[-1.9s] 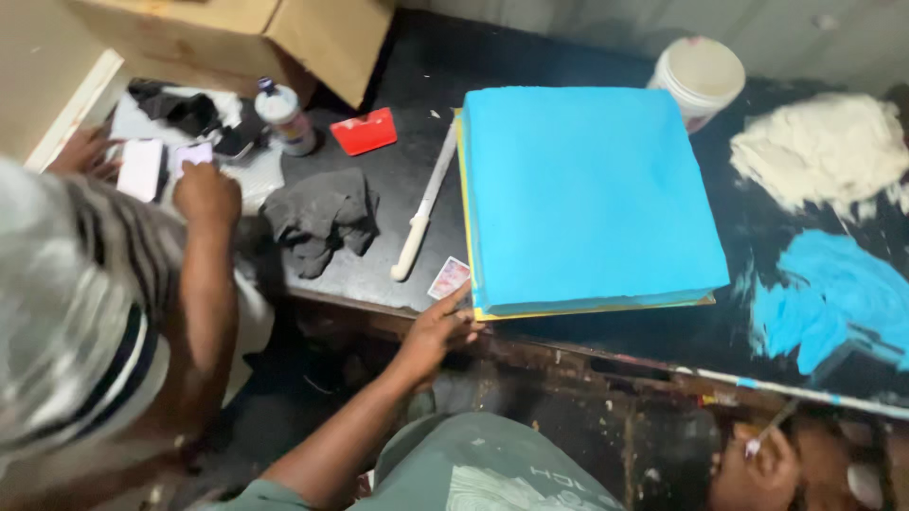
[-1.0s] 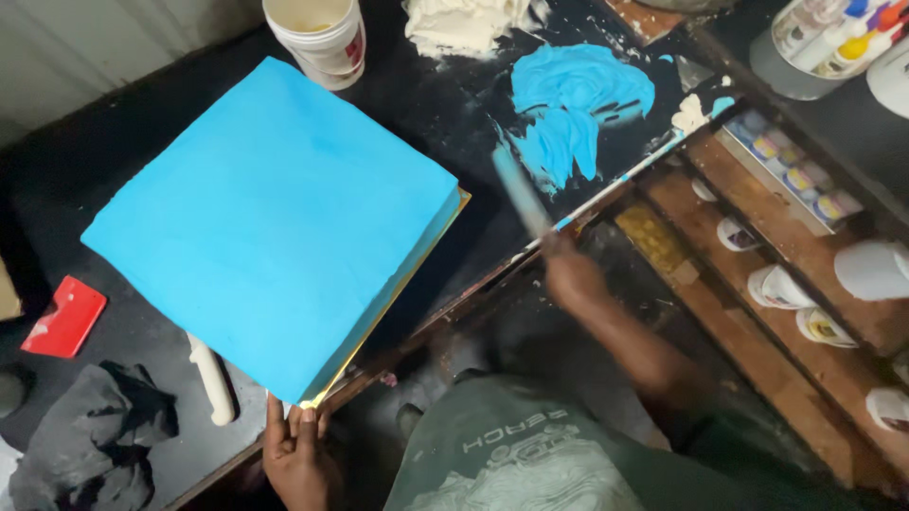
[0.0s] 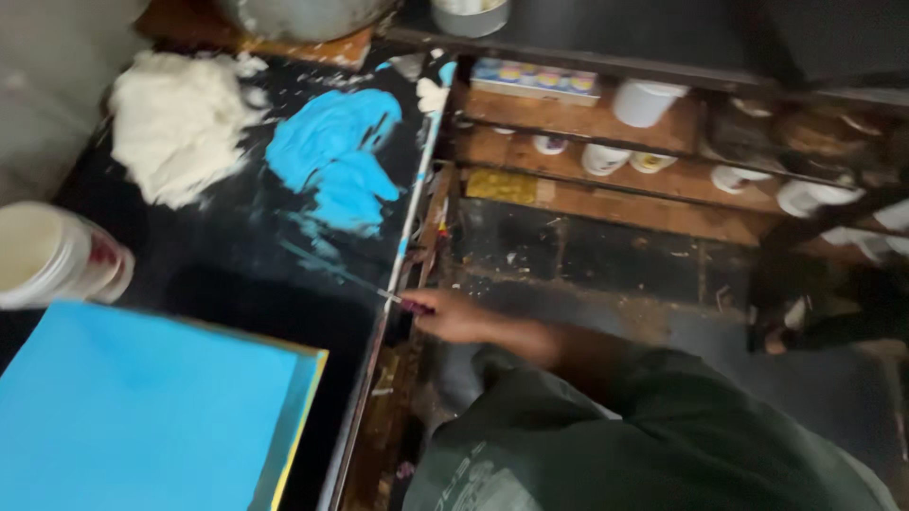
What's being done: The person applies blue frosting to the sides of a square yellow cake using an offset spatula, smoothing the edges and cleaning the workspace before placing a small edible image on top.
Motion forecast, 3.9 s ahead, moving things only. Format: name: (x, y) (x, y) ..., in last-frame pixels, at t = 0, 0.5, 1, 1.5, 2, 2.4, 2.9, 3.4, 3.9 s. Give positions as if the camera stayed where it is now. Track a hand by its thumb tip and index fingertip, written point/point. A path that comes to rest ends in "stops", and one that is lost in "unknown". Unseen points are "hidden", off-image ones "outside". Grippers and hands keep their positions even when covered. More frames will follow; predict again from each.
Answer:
square blue frosted cake on gold board: (149, 419) (162, 378) (131, 455) (171, 432) (177, 429) (177, 427) (173, 433) (164, 441) (172, 435)
offset spatula with purple handle: (362, 284) (362, 277) (386, 276) (191, 265) (113, 305) (129, 307) (222, 302) (306, 243) (329, 297)
left hand: (254, 480)/(246, 451) (269, 436)/(271, 408) outside/(233, 491) outside outside outside outside outside outside
right hand: (421, 322)/(404, 294) (419, 331)/(406, 306) (442, 316)/(430, 305) (281, 282)/(248, 260) (190, 309)/(160, 298) (194, 313)/(163, 311) (303, 314)/(273, 298) (386, 274)/(354, 248) (388, 323)/(361, 300)

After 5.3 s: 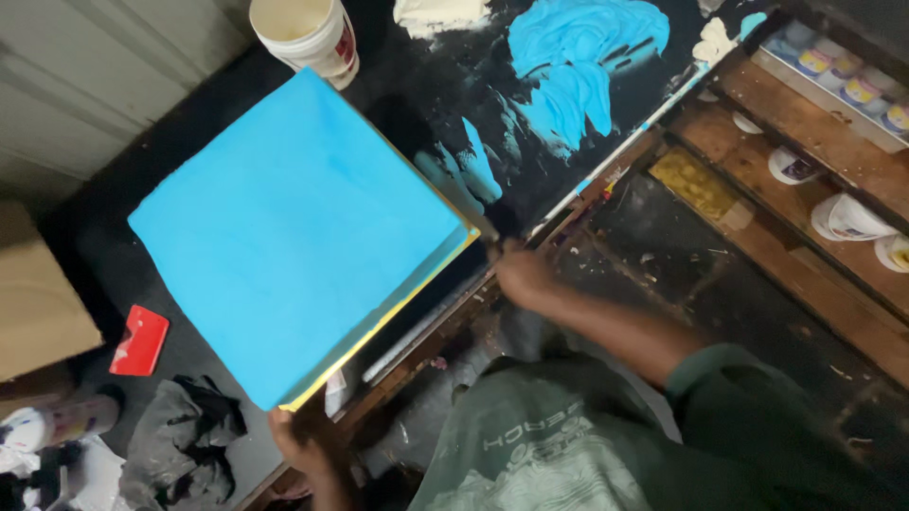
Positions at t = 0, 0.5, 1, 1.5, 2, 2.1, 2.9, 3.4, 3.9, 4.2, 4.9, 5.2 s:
square blue frosted cake on gold board: (298, 234) (325, 220) (317, 209) (323, 208) (314, 211) (315, 213) (307, 218) (310, 218) (323, 221) (308, 219) (320, 215) (324, 216)
offset spatula with purple handle: (473, 216) (504, 137) (384, 92) (386, 104) (475, 183) (496, 176) (545, 131) (533, 103) (506, 187) (507, 150) (482, 149) (421, 131)
left hand: (283, 412)/(283, 380) (199, 428)/(230, 380) (239, 425)/(295, 370) (248, 427)/(301, 372) (244, 435)/(296, 382) (241, 438)/(296, 382) (218, 434)/(270, 380) (205, 429)/(256, 375) (196, 417)/(247, 370) (227, 425)/(259, 383) (296, 387)/(289, 371) (292, 384)/(286, 370)
right hand: (498, 258)/(495, 242) (539, 206)/(532, 171) (441, 142)/(423, 112) (434, 148)/(414, 121) (528, 261)/(512, 220) (537, 260)/(527, 213) (579, 194)/(572, 174) (559, 158)/(557, 146) (573, 231)/(564, 209) (552, 218)/(537, 183) (529, 204)/(515, 166) (465, 175)/(444, 140)

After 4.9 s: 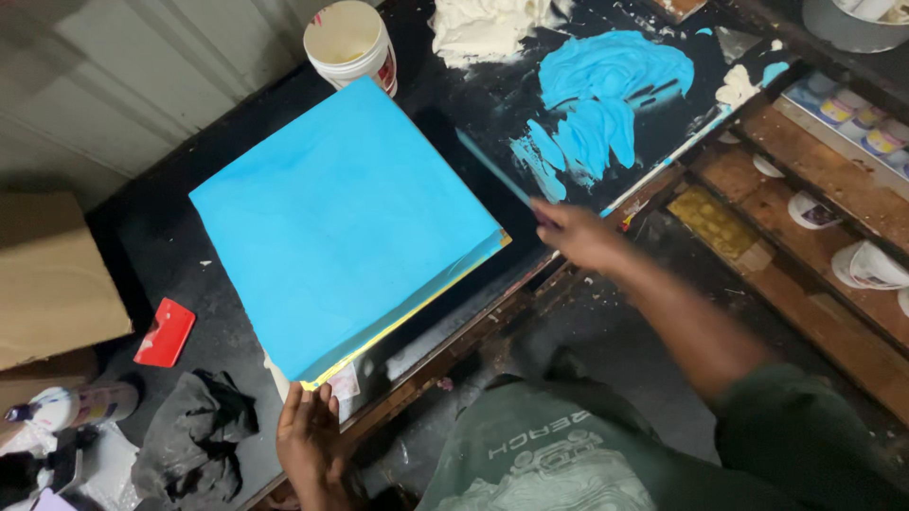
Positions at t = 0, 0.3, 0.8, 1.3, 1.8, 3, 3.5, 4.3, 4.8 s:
square blue frosted cake on gold board: (345, 230) (349, 231) (343, 229) (339, 230) (341, 229) (332, 223) (328, 215) (339, 211) (331, 213)
offset spatula with purple handle: (506, 179) (450, 158) (506, 235) (513, 230) (506, 227) (507, 225) (441, 114) (398, 115) (479, 196)
left hand: (307, 397)/(301, 381) (302, 393)/(297, 379) (301, 398)/(294, 383) (315, 397)/(306, 383) (300, 400)/(294, 384) (343, 391)/(335, 372) (266, 391)/(282, 361) (305, 380)/(302, 362) (306, 385)/(298, 369)
right hand: (547, 234)/(536, 197) (489, 202)/(471, 168) (556, 325)/(544, 275) (553, 277)/(539, 239) (552, 314)/(542, 267) (549, 281)/(527, 244) (491, 169)/(473, 137) (438, 157)/(424, 128) (526, 266)/(513, 226)

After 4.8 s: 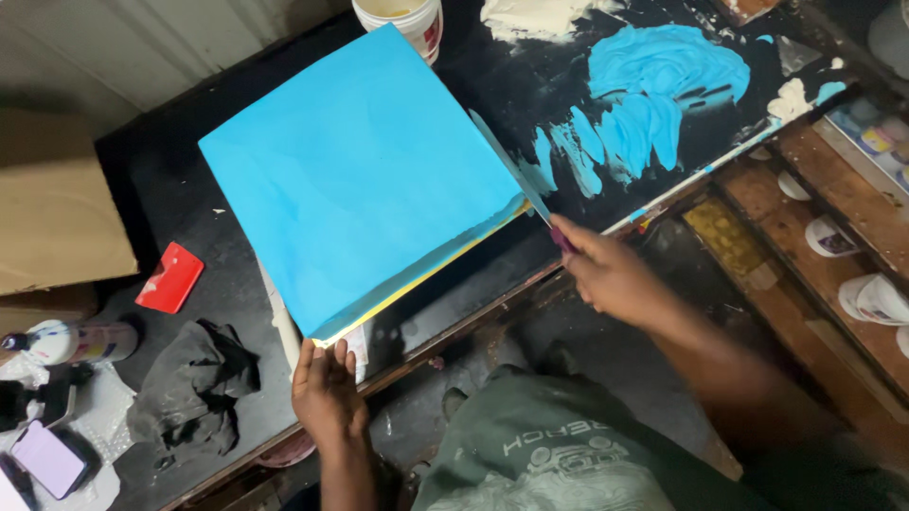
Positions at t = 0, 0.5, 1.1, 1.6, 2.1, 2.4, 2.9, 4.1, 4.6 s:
square blue frosted cake on gold board: (361, 182) (350, 181) (355, 181) (342, 192) (350, 183) (348, 182) (349, 183) (340, 189) (340, 191)
offset spatula with purple handle: (525, 185) (511, 243) (529, 246) (520, 185) (563, 193) (503, 119) (456, 127) (531, 212) (442, 84)
left hand: (319, 356)/(311, 338) (278, 344)/(273, 326) (242, 320)/(244, 302) (222, 316)/(226, 300) (248, 332)/(250, 313) (271, 344)/(265, 329) (284, 347)/(280, 333) (224, 355)/(254, 325) (302, 359)/(297, 331)
right hand: (566, 263)/(555, 220) (541, 283)/(528, 252) (559, 304)/(564, 284) (548, 237)/(551, 218) (577, 235)/(582, 235) (540, 180)/(532, 146) (491, 169)/(478, 135) (566, 254)/(557, 259) (494, 136)/(477, 106)

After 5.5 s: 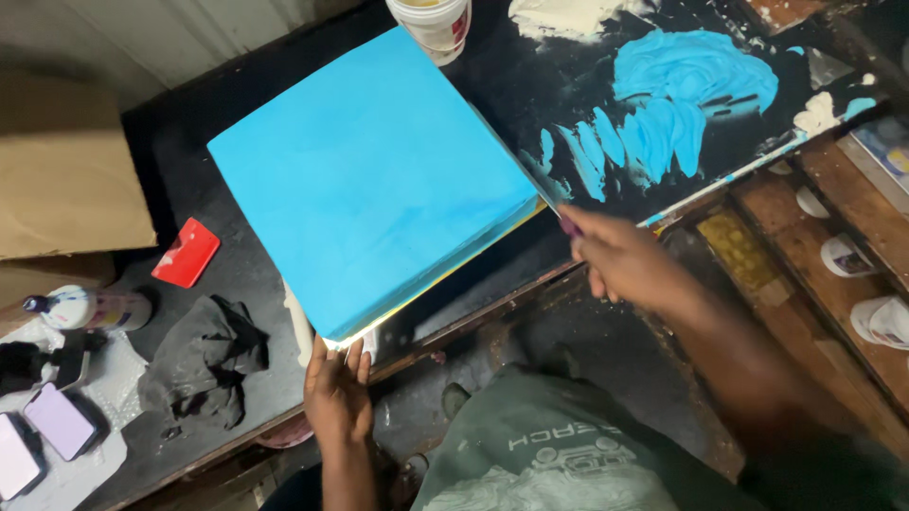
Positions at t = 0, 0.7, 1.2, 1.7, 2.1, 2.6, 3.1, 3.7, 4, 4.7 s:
offset spatula with purple handle: (528, 173) (536, 206) (509, 104) (545, 256) (551, 210) (546, 216) (533, 244) (533, 209) (521, 245) (523, 114)
left hand: (334, 354)/(326, 324) (284, 336)/(278, 310) (274, 326)/(268, 305) (279, 335)/(273, 313) (277, 330)/(276, 306) (288, 348)/(282, 328) (294, 353)/(288, 326) (296, 352)/(287, 330) (346, 361)/(335, 345) (229, 342)/(282, 303)
right hand: (581, 247)/(565, 205) (567, 272)/(559, 232) (533, 168)/(527, 132) (590, 333)/(575, 287) (588, 286)/(580, 253) (584, 311)/(582, 268) (559, 322)/(554, 276) (566, 284)/(562, 249) (552, 305)/(540, 268) (549, 177)/(542, 145)

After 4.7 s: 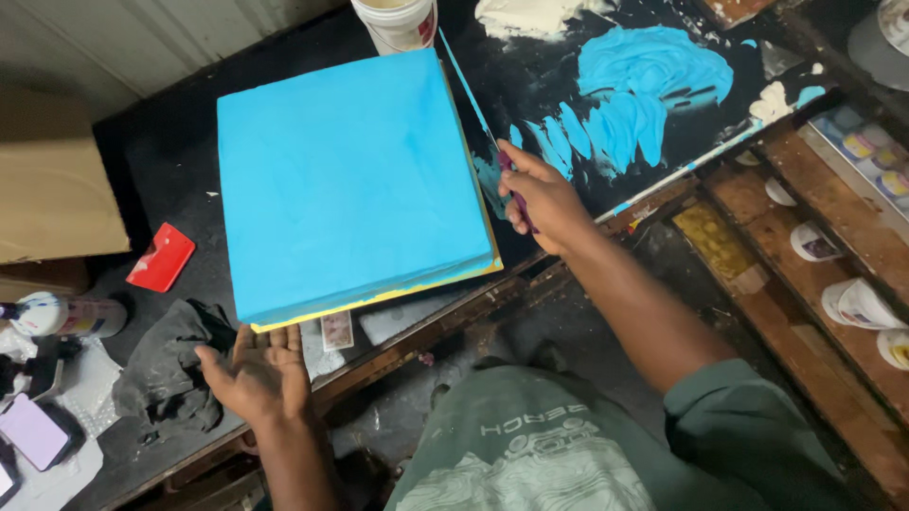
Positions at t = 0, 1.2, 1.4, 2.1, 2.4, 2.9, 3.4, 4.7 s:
offset spatula with purple handle: (480, 116) (554, 164) (612, 137) (596, 147) (550, 130) (570, 143) (493, 130) (556, 164)
left hand: (197, 351)/(254, 312) (188, 332)/(235, 302) (187, 328)/(231, 299) (190, 331)/(239, 304) (182, 327)/(233, 303) (226, 328)/(238, 305) (260, 343)/(263, 322) (288, 354)/(282, 338)
right hand: (508, 176)/(501, 146) (600, 227)/(586, 204) (630, 186)/(633, 166) (607, 205)/(603, 179) (561, 185)/(563, 189) (605, 221)/(606, 197) (535, 216)/(527, 177) (585, 255)/(583, 214)

